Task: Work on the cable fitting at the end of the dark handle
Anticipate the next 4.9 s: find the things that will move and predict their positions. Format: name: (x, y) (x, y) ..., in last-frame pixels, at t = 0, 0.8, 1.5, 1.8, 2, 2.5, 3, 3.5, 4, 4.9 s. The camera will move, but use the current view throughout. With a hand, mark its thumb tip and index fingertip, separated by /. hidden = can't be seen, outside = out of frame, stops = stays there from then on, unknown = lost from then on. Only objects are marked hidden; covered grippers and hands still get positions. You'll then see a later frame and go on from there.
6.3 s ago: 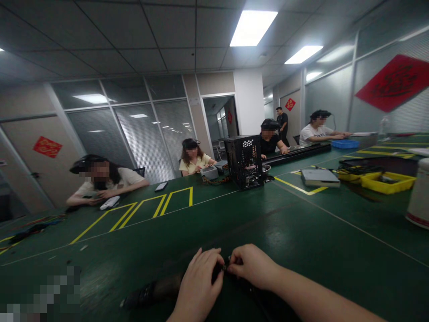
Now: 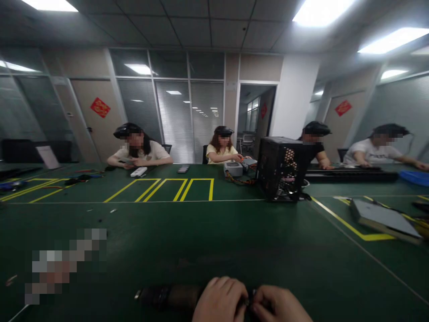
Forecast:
dark cylindrical tool handle: (191, 297) (188, 308) (188, 303) stops
left hand: (240, 305)/(246, 299) (245, 317)/(251, 305) (244, 312)/(249, 308) (245, 313)/(249, 309) (245, 312)/(250, 304) (246, 311)/(251, 307) (243, 313)/(249, 307) stops

